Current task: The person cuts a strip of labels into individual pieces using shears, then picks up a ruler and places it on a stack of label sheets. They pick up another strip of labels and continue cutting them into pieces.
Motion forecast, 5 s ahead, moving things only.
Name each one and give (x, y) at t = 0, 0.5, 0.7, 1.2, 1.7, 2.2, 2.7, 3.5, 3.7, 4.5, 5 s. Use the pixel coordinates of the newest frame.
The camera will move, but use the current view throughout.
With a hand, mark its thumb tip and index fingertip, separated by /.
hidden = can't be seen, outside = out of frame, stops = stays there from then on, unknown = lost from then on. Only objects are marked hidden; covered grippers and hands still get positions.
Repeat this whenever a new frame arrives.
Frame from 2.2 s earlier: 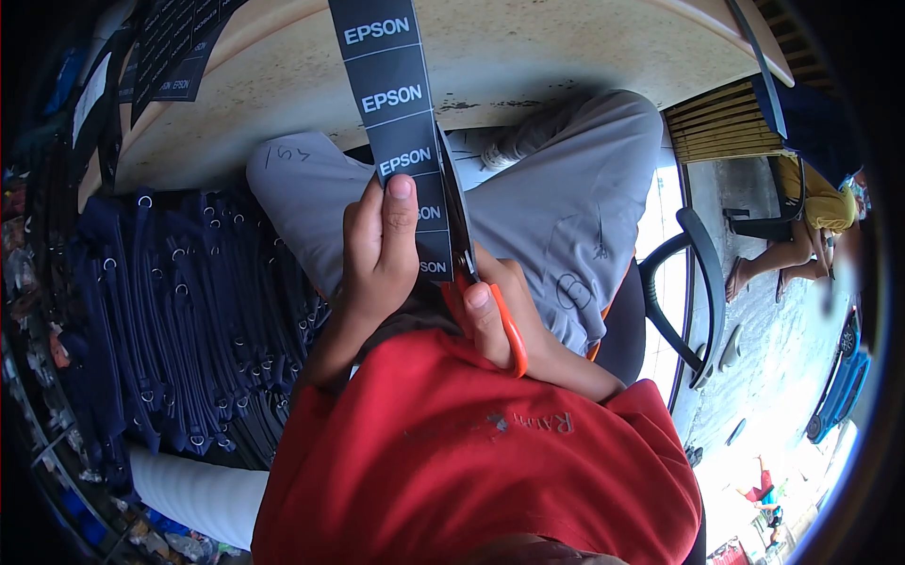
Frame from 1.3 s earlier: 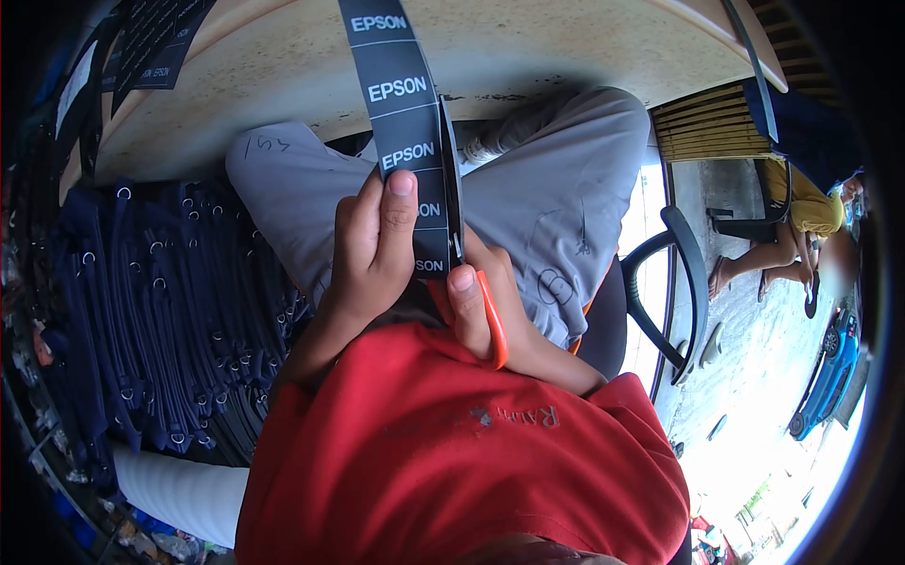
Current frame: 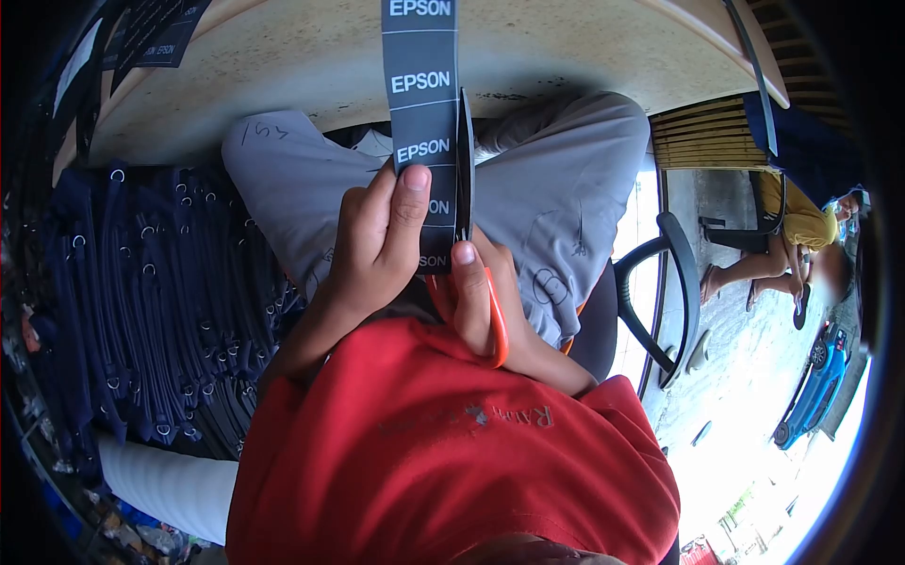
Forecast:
black EPSON label strip: (423, 124) (425, 125) (424, 126) (425, 127) (429, 127) (430, 129) (428, 146) (441, 188) (447, 174) (429, 173) (418, 111)
orange-handled shears: (464, 236) (465, 236) (465, 236) (466, 237) (468, 237) (469, 239) (469, 245) (546, 181) (551, 150) (503, 179) (530, 172)
left hand: (422, 171)/(435, 191) (423, 173)/(437, 195) (425, 172)/(436, 199) (427, 173)/(440, 196) (428, 177)/(437, 197) (423, 179)/(437, 200) (421, 179)/(423, 204) (437, 195)/(456, 161) (438, 198)/(455, 162) (417, 144)/(414, 145) (398, 90)/(400, 122)
right hand: (451, 244)/(436, 249) (457, 242)/(436, 247) (457, 242)/(433, 245) (459, 242)/(435, 247) (461, 242)/(436, 249) (462, 246)/(436, 249) (462, 246)/(439, 259) (477, 192)/(499, 153) (478, 162)/(510, 115) (450, 206)/(456, 153) (460, 184)/(478, 138)

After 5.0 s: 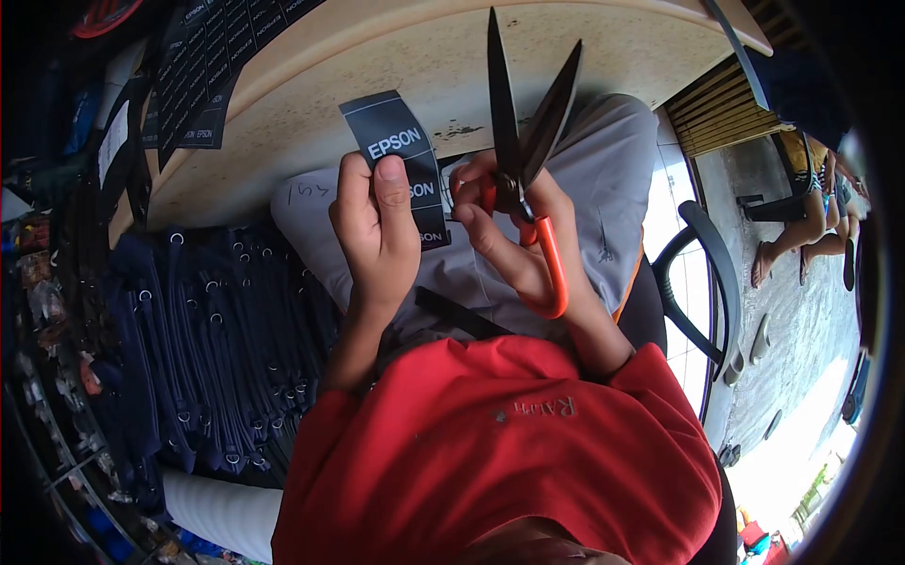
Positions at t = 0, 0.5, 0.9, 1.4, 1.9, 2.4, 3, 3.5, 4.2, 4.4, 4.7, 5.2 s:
black EPSON label strip: (412, 167) (336, 165) (329, 170) (344, 174) (395, 180) (419, 187) (426, 191) (426, 190) (426, 194) stops
orange-handled shears: (516, 195) (446, 281) (452, 289) (442, 286) (456, 267) (466, 254) (470, 254) (471, 254) (475, 257) stops
left hand: (390, 155)/(402, 177) (296, 146)/(323, 148) (282, 144)/(305, 120) (290, 156)/(319, 137) (349, 157)/(369, 146) (377, 163)/(392, 139) (385, 166)/(393, 134) (379, 170)/(393, 148) (379, 173)/(398, 152) (378, 172)/(401, 157) stops
right hand: (461, 217)/(466, 177) (426, 322)/(437, 284) (430, 329)/(439, 289) (420, 318)/(430, 291) (438, 277)/(444, 271) (452, 259)/(460, 271) (457, 262)/(461, 268) (458, 264)/(459, 264) (458, 267)/(461, 275) stops

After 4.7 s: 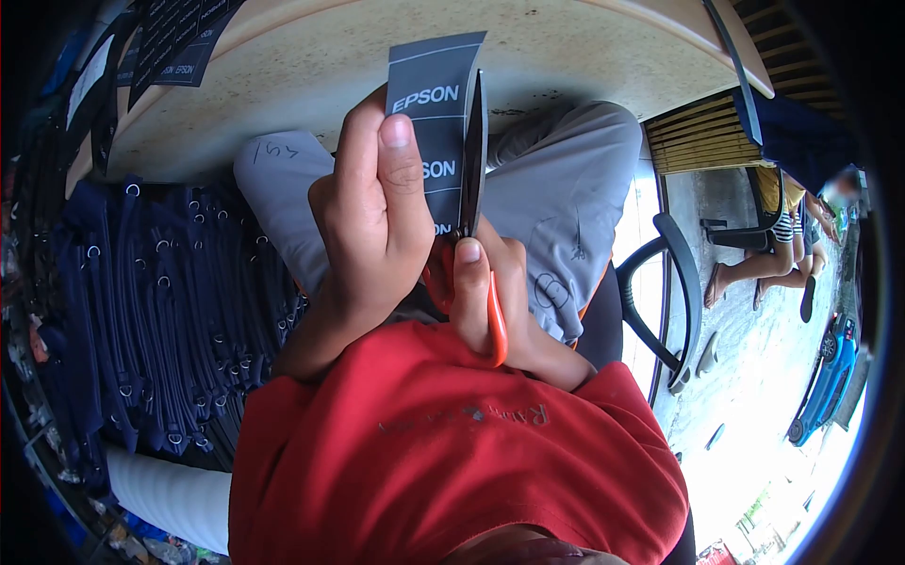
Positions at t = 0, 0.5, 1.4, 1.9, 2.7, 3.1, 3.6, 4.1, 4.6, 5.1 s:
black EPSON label strip: (438, 158) (441, 161) (438, 157) (425, 160) (376, 161) (398, 163) (401, 164) (419, 167) (450, 189) (470, 203)
orange-handled shears: (467, 234) (470, 237) (467, 234) (472, 230) (551, 211) (538, 211) (467, 253) (476, 254) (485, 225) (492, 230)
left hand: (395, 123)/(415, 115) (390, 123)/(414, 114) (407, 123)/(415, 101) (396, 123)/(404, 108) (343, 78)/(363, 125) (356, 86)/(392, 105) (363, 93)/(371, 142) (379, 102)/(384, 153) (421, 135)/(409, 170) (438, 160)/(425, 200)
right hand: (453, 238)/(444, 248) (462, 240)/(441, 250) (467, 239)/(434, 231) (486, 237)/(447, 244) (529, 211)/(511, 197) (535, 250)/(481, 197) (460, 286)/(442, 256) (472, 274)/(453, 252) (494, 235)/(457, 217) (481, 233)/(456, 202)

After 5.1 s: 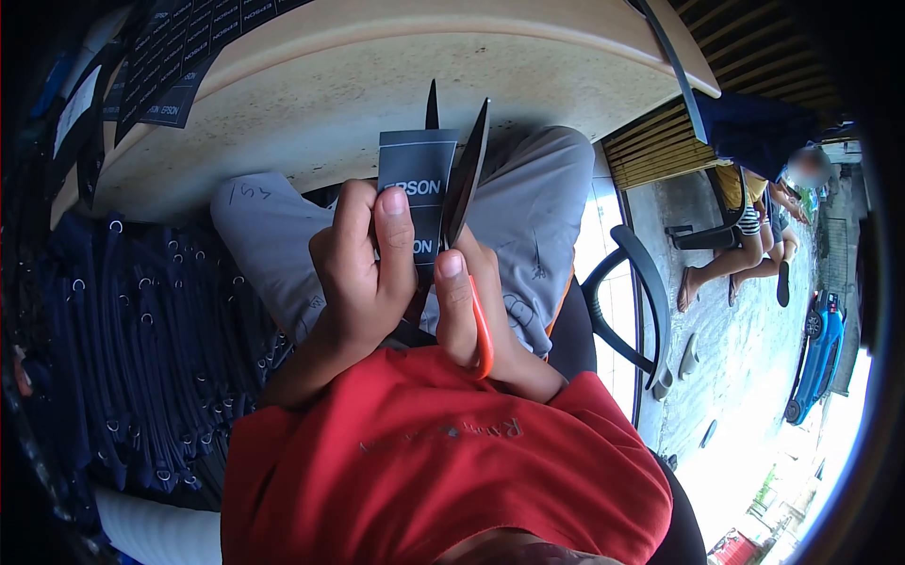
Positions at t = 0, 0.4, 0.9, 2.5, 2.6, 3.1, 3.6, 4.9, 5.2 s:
black EPSON label strip: (424, 229) (439, 237) (444, 235) (447, 239) (446, 239) (446, 241) (413, 221) outside outside
orange-handled shears: (447, 251) (462, 241) (465, 237) (468, 240) (468, 240) (468, 239) (523, 220) (705, 40) (666, 43)
left hand: (394, 194)/(387, 230) (409, 204)/(399, 239) (417, 205)/(403, 240) (422, 213)/(409, 240) (418, 212)/(406, 243) (419, 213)/(404, 245) (383, 166)/(373, 212) outside outside
right hand: (436, 254)/(415, 230) (454, 241)/(424, 224) (459, 237)/(431, 227) (464, 241)/(427, 220) (463, 241)/(430, 219) (464, 241)/(428, 223) (528, 239)/(498, 185) (785, 124)/outside (732, 77)/outside

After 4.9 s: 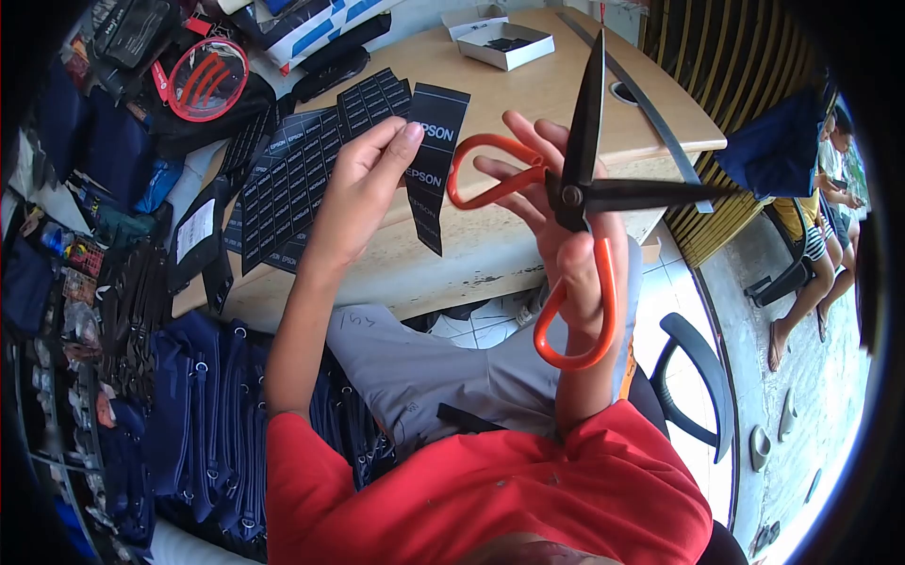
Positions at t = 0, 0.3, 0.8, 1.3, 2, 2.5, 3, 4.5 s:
black EPSON label strip: (428, 172) (431, 165) (503, 214) (527, 210) (453, 238) (453, 230) (458, 225) (374, 246)
orange-handled shears: (571, 198) (604, 169) (621, 178) (666, 187) (562, 177) (544, 179) (532, 174) (470, 231)
left hand: (413, 129)/(431, 145) (413, 127)/(432, 141) (502, 184)/(514, 206) (518, 180)/(544, 168) (477, 208)/(459, 213) (405, 201)/(397, 189) (493, 239)/(486, 194) (455, 229)/(442, 183)
right hand: (596, 253)/(550, 119) (658, 170)/(585, 115) (619, 159)/(573, 125) (637, 167)/(592, 181) (510, 179)/(505, 190) (486, 188)/(494, 205) (481, 187)/(479, 202) (454, 251)/(500, 250)

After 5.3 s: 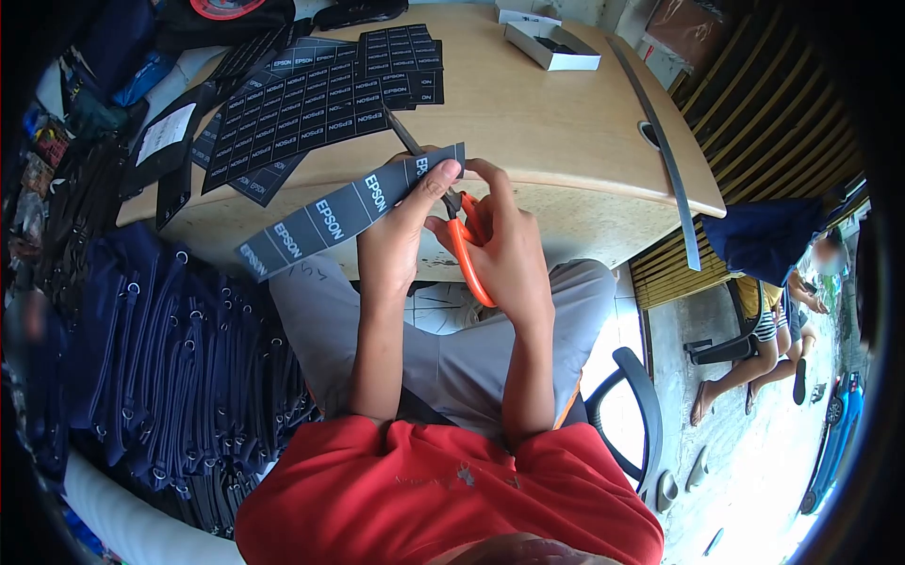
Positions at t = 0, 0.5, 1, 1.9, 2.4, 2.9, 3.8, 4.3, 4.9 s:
black EPSON label strip: (359, 206) (300, 205) (330, 200) (337, 213) (339, 214) (333, 212) (340, 216) (320, 236) (327, 216)
orange-handled shears: (451, 202) (485, 193) (431, 219) (426, 227) stops
left hand: (452, 167)/(445, 157) (378, 149)/(384, 157) (390, 147)/(389, 155) (382, 150)/(394, 197) (384, 152)/(392, 184) (379, 154)/(389, 168) (379, 155)/(387, 186) (380, 155)/(388, 184) (374, 155)/(387, 175)
right hand: (437, 224)/(471, 198) (506, 223)/(467, 203) (415, 243)/(429, 234) (413, 246)/(426, 249) (406, 248)/(425, 249) (404, 246)/(424, 252) (409, 244)/(420, 253) (412, 241)/(418, 256) (414, 235)/(418, 259)

